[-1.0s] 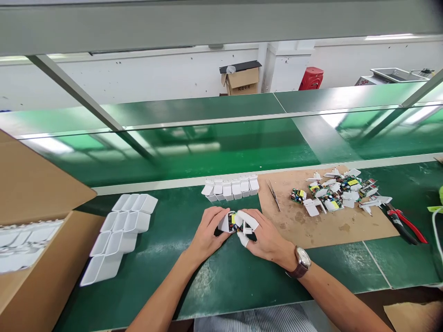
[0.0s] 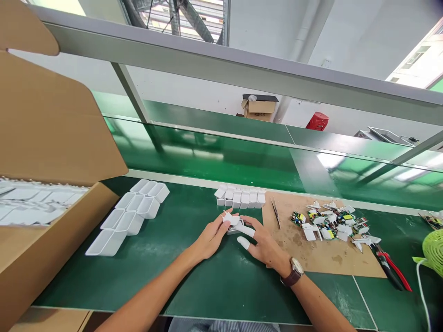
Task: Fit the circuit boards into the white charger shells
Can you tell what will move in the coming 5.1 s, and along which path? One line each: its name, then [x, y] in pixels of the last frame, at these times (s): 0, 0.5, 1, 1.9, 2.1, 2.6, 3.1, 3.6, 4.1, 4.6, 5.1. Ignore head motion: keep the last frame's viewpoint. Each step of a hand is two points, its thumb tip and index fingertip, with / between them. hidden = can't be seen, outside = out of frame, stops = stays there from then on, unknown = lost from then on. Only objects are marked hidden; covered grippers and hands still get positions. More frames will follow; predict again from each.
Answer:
left hand: [229, 223]/[236, 211] [234, 239]/[226, 205] [233, 243]/[226, 206] [237, 248]/[228, 207] [227, 226]/[225, 208] [223, 223]/[223, 209] [225, 222]/[224, 209] [238, 240]/[233, 217] [239, 243]/[231, 212] [235, 227]/[233, 214] [241, 239]/[244, 229]
right hand: [242, 239]/[236, 226] [244, 234]/[237, 223] [246, 235]/[238, 227] [243, 238]/[235, 231] [238, 236]/[234, 228] [238, 236]/[233, 227] [238, 237]/[233, 226] [244, 226]/[234, 228] [243, 228]/[237, 222] [234, 239]/[242, 220] [235, 243]/[238, 219]

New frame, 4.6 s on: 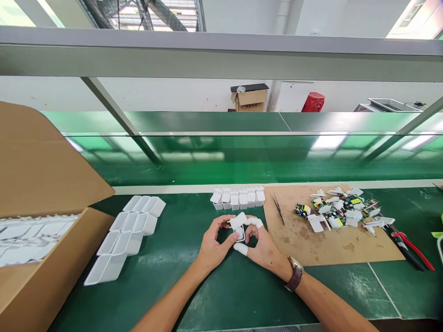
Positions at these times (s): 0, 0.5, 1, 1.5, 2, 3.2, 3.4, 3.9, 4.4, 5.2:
white charger shell: [239, 232] [240, 235] [241, 234] [237, 234] [205, 203] [210, 201] stops
bunch of empty white shells: [105, 269] [105, 269] [105, 269] [105, 269] [105, 269] [131, 248] [133, 241] [166, 224] [176, 206] [167, 206]
left hand: [235, 232]/[232, 218] [243, 244]/[245, 233] [240, 242]/[243, 236] [236, 244]/[235, 238] [208, 206]/[203, 199] [140, 247]/[130, 256] [140, 246]/[125, 244] [172, 232]/[161, 228] [181, 216]/[179, 214] [238, 247]/[238, 225]
right hand: [237, 244]/[243, 222] [239, 247]/[238, 222] [237, 249]/[237, 223] [238, 250]/[239, 219] [242, 246]/[238, 224] [244, 241]/[240, 223] [244, 242]/[239, 223] [244, 242]/[239, 223] [245, 243]/[239, 224] [312, 221]/[306, 215]

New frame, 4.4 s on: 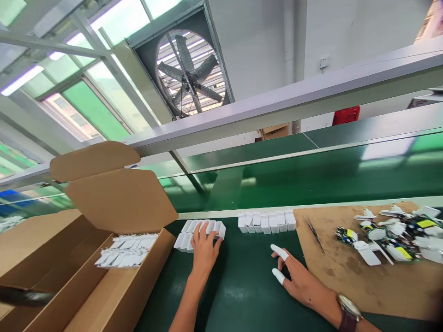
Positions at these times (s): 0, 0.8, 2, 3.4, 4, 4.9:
white charger shell: hidden [266, 264] [258, 257] stops
circuit board with plug cap: [347, 236] [343, 237] [278, 250] [271, 255] stops
left hand: [218, 238]/[217, 236] [270, 273]/[268, 248] [265, 274]/[260, 243] [265, 262]/[267, 242] stops
right hand: [278, 270]/[269, 249] [357, 249]/[348, 241] [293, 260]/[281, 238] [286, 270]/[272, 245] stops

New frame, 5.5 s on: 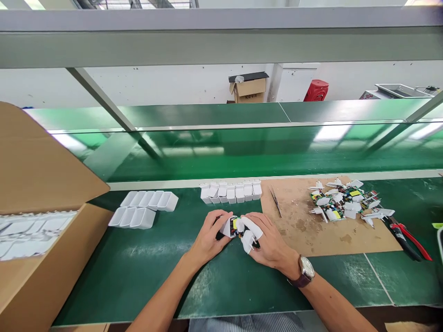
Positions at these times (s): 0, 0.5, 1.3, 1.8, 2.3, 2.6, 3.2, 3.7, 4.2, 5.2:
circuit board with plug cap: [237, 226] [238, 225] [236, 225] [236, 226] [236, 228] [235, 229] [236, 227] [234, 227] [234, 228] [230, 220]

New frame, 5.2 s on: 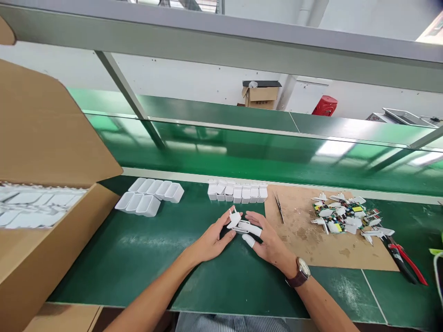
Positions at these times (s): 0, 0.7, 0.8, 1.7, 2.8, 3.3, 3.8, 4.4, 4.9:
circuit board with plug cap: [235, 219] [234, 221] [234, 221] [234, 219] [243, 212] [241, 214] [247, 207] [239, 216] [242, 215]
left hand: [234, 232]/[235, 206] [239, 247]/[225, 202] [239, 244]/[226, 204] [229, 225]/[234, 209] [239, 238]/[229, 212] [238, 239]/[231, 211] [241, 240]/[230, 208] [241, 238]/[228, 202] [241, 242]/[233, 212]
right hand: [248, 235]/[240, 224] [248, 235]/[240, 225] [248, 236]/[239, 226] [245, 235]/[233, 227] [247, 224]/[240, 225] [246, 223]/[238, 228] [246, 224]/[242, 219] [246, 230]/[242, 222] [246, 222]/[241, 222]

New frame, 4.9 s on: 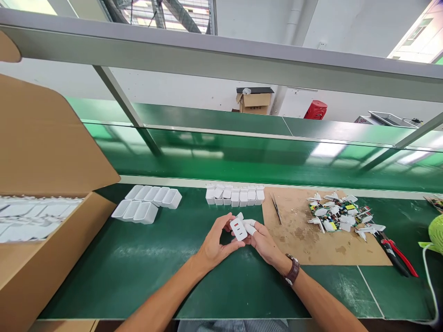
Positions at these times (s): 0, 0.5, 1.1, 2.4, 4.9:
circuit board with plug cap: [240, 218] [241, 228] [237, 227] hidden hidden
left hand: [240, 244]/[231, 215] [240, 242]/[241, 236] [241, 242]/[241, 238] unknown
right hand: [244, 225]/[239, 225] [236, 247]/[240, 214] [237, 248]/[238, 215] [241, 245]/[239, 219] [240, 241]/[231, 234]

